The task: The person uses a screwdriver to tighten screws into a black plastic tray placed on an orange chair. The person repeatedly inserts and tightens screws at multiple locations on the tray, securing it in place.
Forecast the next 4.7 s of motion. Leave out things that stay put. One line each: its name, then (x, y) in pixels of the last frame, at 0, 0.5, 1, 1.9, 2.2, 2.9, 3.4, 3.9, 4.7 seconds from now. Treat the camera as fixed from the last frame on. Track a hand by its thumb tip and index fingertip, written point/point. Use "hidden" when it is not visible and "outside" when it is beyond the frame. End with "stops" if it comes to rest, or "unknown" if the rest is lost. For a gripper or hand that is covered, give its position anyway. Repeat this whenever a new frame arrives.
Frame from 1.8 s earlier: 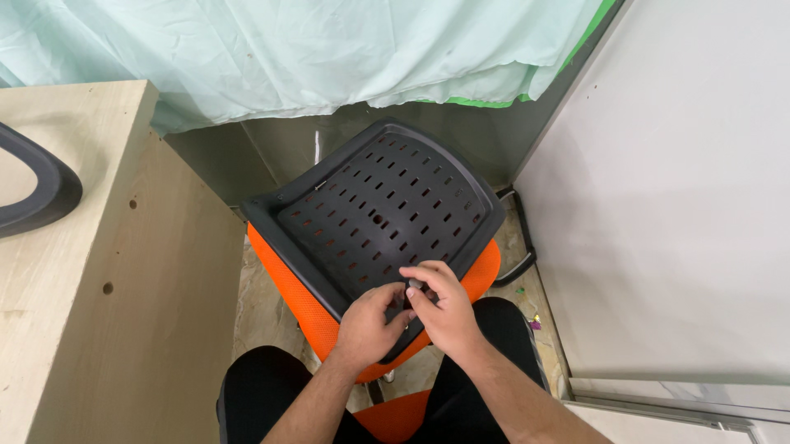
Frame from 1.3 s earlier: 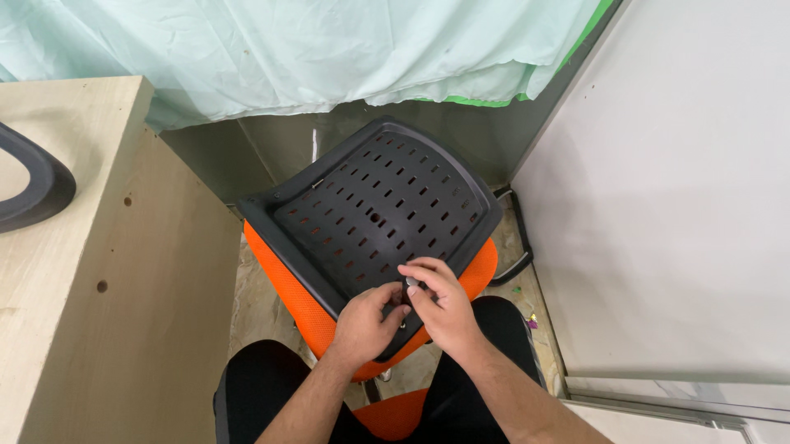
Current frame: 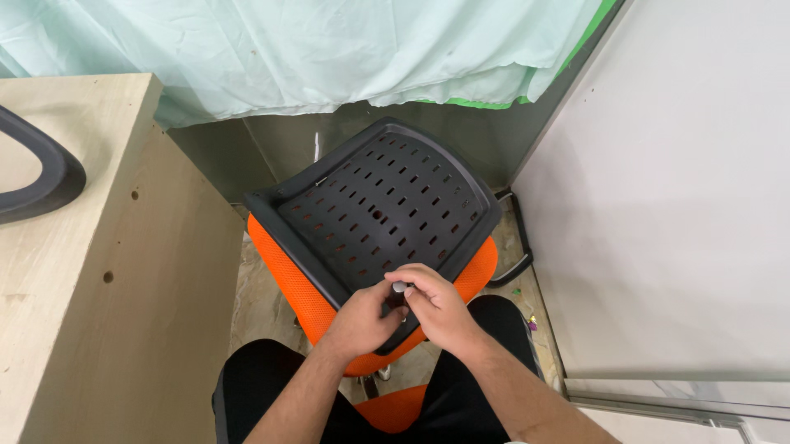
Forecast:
dark red screwdriver with silver cap: (397, 294) (366, 294) (364, 295) (366, 300) (366, 300) (376, 289) (425, 272) (439, 274) (439, 278)
left hand: (405, 312)/(404, 295) (389, 300)/(373, 286) (386, 304)/(368, 291) (391, 300)/(369, 289) (397, 304)/(364, 297) (406, 291)/(379, 287) (411, 300)/(414, 275) (406, 286)/(417, 280) (416, 293)/(422, 281)
right hand: (408, 289)/(387, 278) (406, 316)/(406, 302) (408, 317)/(400, 312) (403, 323)/(407, 321) (401, 320)/(403, 311) (384, 308)/(383, 279) (420, 295)/(430, 261) (427, 289)/(439, 262) (426, 291)/(436, 267)

